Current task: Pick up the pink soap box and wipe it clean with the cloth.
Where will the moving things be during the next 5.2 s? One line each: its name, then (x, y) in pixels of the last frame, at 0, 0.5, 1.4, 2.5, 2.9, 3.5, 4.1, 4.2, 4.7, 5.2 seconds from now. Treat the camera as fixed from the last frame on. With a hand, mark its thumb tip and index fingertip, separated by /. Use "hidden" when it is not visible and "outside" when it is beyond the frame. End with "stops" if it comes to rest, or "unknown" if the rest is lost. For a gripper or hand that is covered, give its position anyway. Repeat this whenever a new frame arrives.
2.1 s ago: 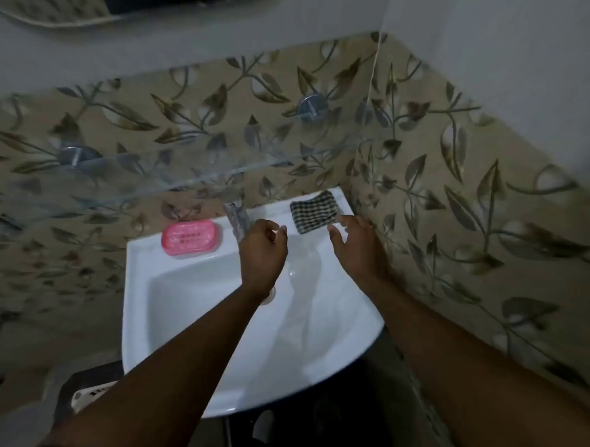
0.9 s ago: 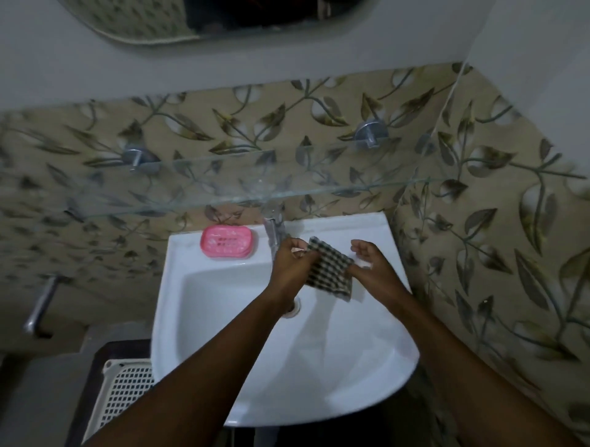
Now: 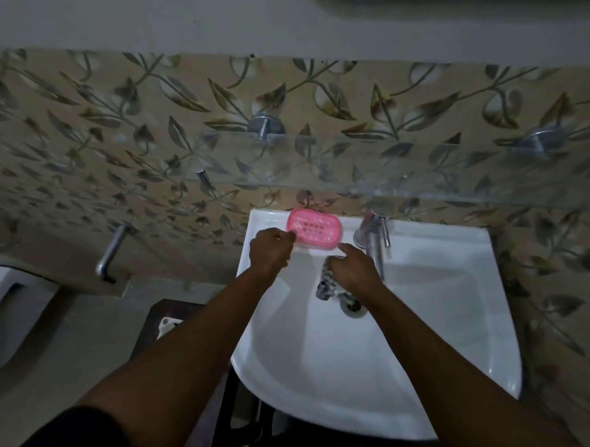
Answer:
pink plastic soap box: (314, 229) (311, 227) (305, 274) (311, 310) (310, 316) (322, 324) (311, 319) (311, 313) (310, 309) (304, 294)
green and white checkered cloth: (329, 283) (328, 266) (341, 386) (319, 309) (316, 314) (334, 318) (314, 346) (310, 364) (316, 348) (325, 325)
left hand: (296, 229)/(294, 242) (280, 223)/(285, 231) (272, 257)/(308, 251) (296, 262)/(342, 269) (299, 263)/(346, 277) (308, 272)/(354, 291) (297, 268)/(345, 291) (294, 266)/(341, 287) (293, 264)/(345, 287) (279, 256)/(328, 268)
right hand: (331, 256)/(335, 247) (328, 241)/(326, 249) (334, 331)/(337, 293) (308, 287)/(322, 277) (307, 292)/(319, 284) (325, 297)/(339, 291) (305, 331)/(315, 324) (305, 351)/(311, 334) (312, 340)/(314, 319) (323, 322)/(331, 294)

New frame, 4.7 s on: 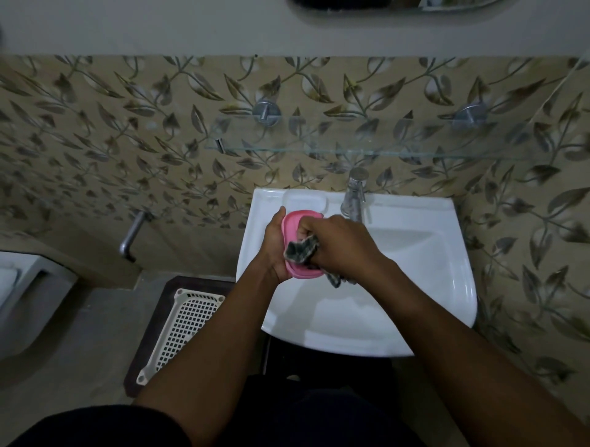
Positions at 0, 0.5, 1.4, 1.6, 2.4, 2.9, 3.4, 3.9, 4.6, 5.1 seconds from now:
pink plastic soap box: (301, 244) (297, 233) (299, 231) (301, 235) (304, 248) (306, 248) (307, 253) stops
green and white checkered cloth: (303, 252) (310, 240) (304, 255) (329, 236) (319, 257) (311, 242) (308, 240) (308, 236) (302, 247) (326, 251)
left hand: (288, 209)/(327, 225) (277, 203)/(315, 212) (276, 208)/(311, 212) (271, 211)/(308, 210) (279, 225)/(314, 226) (288, 223)/(323, 224) (292, 227)/(321, 227) (296, 229)/(323, 226) (290, 222)/(322, 226) (287, 219)/(325, 229)
right hand: (300, 249)/(302, 236) (309, 240)/(315, 221) (301, 250)/(309, 230) (332, 237)/(332, 224) (326, 270)/(324, 256) (318, 261)/(321, 242) (317, 241)/(318, 229) (311, 235)/(315, 226) (304, 241)/(300, 227) (323, 245)/(319, 239)

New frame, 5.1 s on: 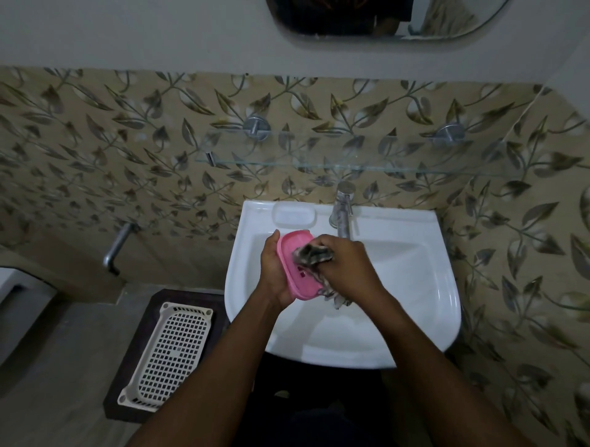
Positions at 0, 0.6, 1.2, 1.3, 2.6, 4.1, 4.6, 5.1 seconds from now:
pink plastic soap box: (300, 265) (294, 262) (289, 260) (288, 261) (282, 241) (291, 232) (292, 237) (294, 218)
green and white checkered cloth: (315, 263) (327, 279) (289, 261) (288, 267) (299, 266) (312, 213) (317, 220) (318, 233)
left hand: (277, 232)/(314, 242) (277, 213)/(310, 233) (282, 233)/(311, 254) (277, 236)/(301, 253) (265, 217)/(295, 247) (296, 215)/(301, 224) (300, 205)/(307, 220) (293, 230)/(307, 221)
right hand: (312, 257)/(308, 251) (315, 260)/(318, 251) (287, 258)/(279, 236) (288, 270)/(278, 247) (306, 278)/(292, 245) (296, 188)/(304, 191) (302, 193)/(320, 208) (321, 229)/(318, 205)

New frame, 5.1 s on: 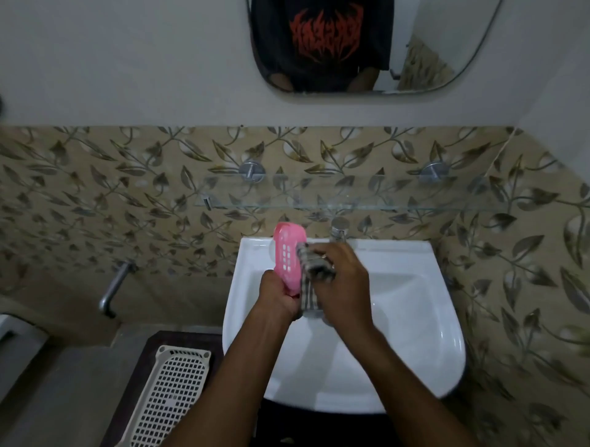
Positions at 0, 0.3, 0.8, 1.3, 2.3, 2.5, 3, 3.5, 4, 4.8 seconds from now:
pink plastic soap box: (289, 258) (297, 245) (305, 242) (305, 250) (303, 252) (296, 249) (286, 247) (310, 252) (303, 257) (296, 270)
green and white checkered cloth: (313, 275) (321, 253) (328, 238) (335, 269) (344, 275) (324, 268) (322, 267) (341, 284) (324, 300) (337, 278)
left hand: (288, 269)/(302, 261) (298, 269)/(315, 254) (307, 267)/(321, 252) (298, 263)/(314, 253) (288, 240)/(301, 240) (295, 237)/(314, 244) (301, 241)/(306, 242) (295, 238)/(308, 240) (295, 241)/(312, 236) (280, 256)/(306, 235)
right hand: (315, 270)/(311, 248) (316, 237)/(316, 223) (324, 220)/(328, 207) (332, 258)/(334, 239) (348, 275)/(345, 248) (333, 279)/(325, 247) (329, 275)/(320, 244) (342, 264)/(344, 256) (318, 275)/(320, 269) (322, 264)/(327, 252)

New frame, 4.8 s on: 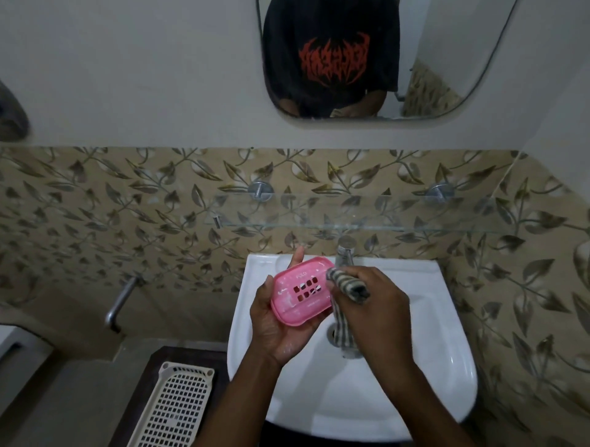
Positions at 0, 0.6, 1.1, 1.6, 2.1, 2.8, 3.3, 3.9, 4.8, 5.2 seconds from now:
pink plastic soap box: (304, 290) (305, 299) (310, 301) (308, 304) (313, 306) (313, 308) (304, 305) (309, 310) (313, 307) (308, 304)
green and white checkered cloth: (345, 300) (324, 298) (331, 299) (304, 308) (327, 295) (317, 304) (323, 315) (334, 303) (336, 303) (331, 308)
left hand: (289, 276)/(314, 254) (299, 279)/(321, 261) (301, 275)/(327, 263) (292, 273)/(325, 269) (296, 274)/(325, 269) (301, 275)/(327, 272) (298, 276)/(321, 266) (301, 288)/(324, 268) (305, 285)/(328, 266) (295, 282)/(319, 263)
right hand: (330, 285)/(335, 273) (309, 285)/(313, 271) (316, 279)/(321, 271) (290, 287)/(295, 280) (314, 293)/(316, 286) (307, 304)/(311, 294) (308, 290)/(313, 284) (326, 289)/(331, 283) (327, 288)/(332, 278) (323, 301)/(328, 290)

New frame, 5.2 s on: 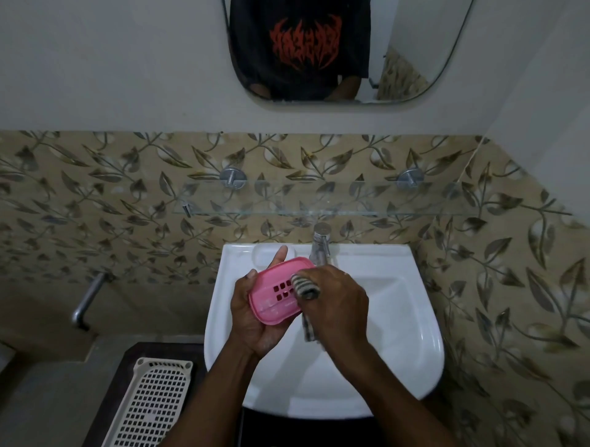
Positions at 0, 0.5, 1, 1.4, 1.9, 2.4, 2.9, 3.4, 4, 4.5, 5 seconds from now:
green and white checkered cloth: (306, 293) (309, 297) (308, 293) (319, 287) (283, 300) (270, 314) (283, 305) (284, 315) (288, 322) (287, 323) (310, 312)
left hand: (268, 269)/(294, 250) (264, 267)/(293, 251) (265, 268)/(294, 251) (263, 268)/(291, 250) (269, 265)/(293, 249) (269, 271)/(294, 258) (270, 272)/(294, 263) (269, 273)/(291, 262) (263, 269)/(290, 255) (258, 266)/(287, 250) (253, 266)/(283, 248)
right hand: (297, 287)/(303, 276) (302, 292)/(305, 281) (304, 272)/(307, 269) (312, 269)/(317, 264) (275, 300)/(278, 284) (262, 308)/(261, 301) (268, 306)/(265, 297) (275, 322)/(283, 309) (270, 314)/(272, 296) (271, 318)/(272, 297) (297, 293)/(299, 285)

